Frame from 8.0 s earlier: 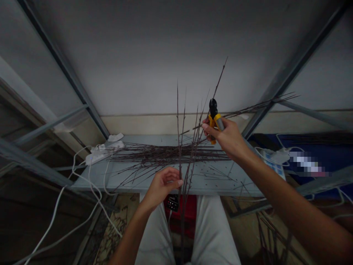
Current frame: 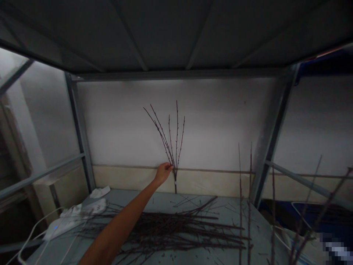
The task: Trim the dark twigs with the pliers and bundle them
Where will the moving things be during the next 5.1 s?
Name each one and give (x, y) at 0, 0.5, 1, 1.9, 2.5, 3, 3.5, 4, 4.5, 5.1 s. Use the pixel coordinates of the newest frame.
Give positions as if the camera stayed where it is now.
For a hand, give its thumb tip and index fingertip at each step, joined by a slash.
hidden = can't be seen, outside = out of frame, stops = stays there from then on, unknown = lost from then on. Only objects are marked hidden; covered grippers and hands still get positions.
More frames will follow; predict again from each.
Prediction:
yellow-handled cutting pliers: hidden hidden outside outside outside outside outside outside outside (221, 253)
dark branched twig with thin tips: hidden hidden outside outside outside outside outside outside outside (177, 263)
dark branched twig with blunt tips: (172, 151) (173, 151) (127, 192) stops
left hand: (174, 167)/(173, 163) (173, 165)/(172, 162) (168, 167)/(164, 162) outside outside outside outside (182, 248)/(169, 252) (185, 244)/(173, 250) (185, 247)/(171, 253)

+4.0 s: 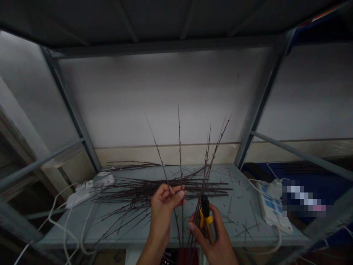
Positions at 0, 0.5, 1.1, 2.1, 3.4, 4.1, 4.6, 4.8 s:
yellow-handled cutting pliers: (206, 216) (208, 216) (211, 193) (196, 180) (199, 150) (201, 150) (207, 153) (209, 156)
dark branched twig with thin tips: (188, 206) (190, 205) (180, 201) (182, 201) (180, 190) (190, 190) (186, 183) (187, 185)
left hand: (183, 192)/(173, 197) (185, 190)/(176, 195) (185, 191)/(175, 196) (188, 194)/(175, 201) (187, 184)/(180, 193) (191, 164)/(193, 163) stops
right hand: (195, 220)/(204, 204) (198, 220)/(206, 203) (208, 197)/(206, 185) (208, 182)/(198, 177) (188, 155)/(191, 155) (191, 157)/(193, 157) (228, 156)/(214, 153) (230, 156)/(215, 154)

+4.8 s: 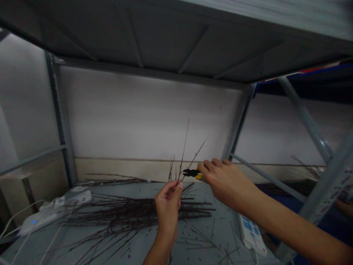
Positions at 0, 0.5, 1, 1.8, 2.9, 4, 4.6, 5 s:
yellow-handled cutting pliers: (196, 174) (194, 180) (196, 161) (196, 143) (190, 146) (180, 152) (186, 151) (180, 163)
dark branched twig with thin tips: (175, 202) (174, 205) (177, 199) (180, 188) (180, 189) (171, 208) (170, 203) (173, 202)
left hand: (182, 183)/(181, 182) (182, 184)/(180, 184) (178, 183)/(179, 186) (179, 187)/(180, 187) (175, 165)/(176, 168) (174, 172)/(175, 167) (166, 174)/(166, 167) (170, 175)/(170, 170)
right hand: (214, 175)/(202, 173) (207, 182)/(201, 182) (185, 169)/(186, 168) (183, 150)/(187, 148) (190, 151)/(188, 145) (172, 160)/(174, 158) (180, 158)/(181, 157) (186, 165)/(182, 160)

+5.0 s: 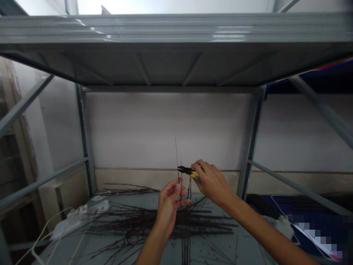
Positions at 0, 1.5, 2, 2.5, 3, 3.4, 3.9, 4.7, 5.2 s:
yellow-handled cutting pliers: (190, 172) (193, 177) (193, 178) (191, 179) (195, 168) (188, 169) (184, 165) (187, 179) (190, 168)
dark branched twig with thin tips: (185, 213) (184, 220) (184, 222) (185, 222) (183, 223) (184, 218) (189, 215) (185, 210) (186, 216)
left hand: (181, 185)/(181, 180) (181, 187)/(180, 180) (179, 187)/(178, 180) (180, 188)/(180, 181) (176, 190)/(177, 184) (173, 193)/(175, 186) (179, 195)/(183, 189) (176, 173)/(176, 175) (178, 176)/(179, 178)
right hand: (197, 175)/(192, 170) (193, 186)/(192, 182) (194, 188)/(193, 184) (190, 188)/(195, 188) (189, 173)/(197, 179) (179, 176)/(183, 176) (178, 176)/(183, 173) (179, 190)/(182, 187) (193, 175)/(193, 170)

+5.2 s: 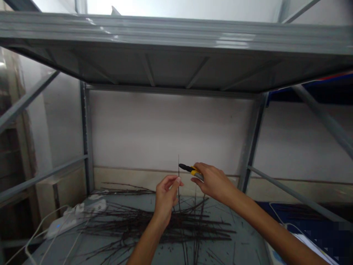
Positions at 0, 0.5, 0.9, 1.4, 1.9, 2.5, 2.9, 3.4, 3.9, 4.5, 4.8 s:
yellow-handled cutting pliers: (191, 171) (191, 169) (193, 170) (202, 169) (199, 180) (201, 186) (202, 187) (203, 190) (199, 196) (199, 192) (197, 192)
dark branched twig with thin tips: (186, 219) (186, 218) (186, 219) (188, 229) (196, 244) (201, 258) (193, 259) (193, 232) (193, 240) (194, 244) (192, 245)
left hand: (179, 178)/(180, 180) (180, 180)/(181, 182) (180, 181)/(181, 183) (173, 184)/(174, 187) (171, 199)/(170, 201) (168, 210)/(168, 211) (169, 217)/(170, 219) (177, 186)/(177, 185) (188, 194)/(188, 197) stops
right hand: (194, 178)/(194, 173) (196, 175)/(194, 171) (191, 175)/(196, 175) (197, 175)/(202, 179) (197, 187)/(200, 186) (197, 192)/(200, 193) (195, 193)/(197, 195) (187, 199)/(195, 195) (184, 206)/(192, 204) (200, 206)/(201, 195) (200, 203)/(200, 195)

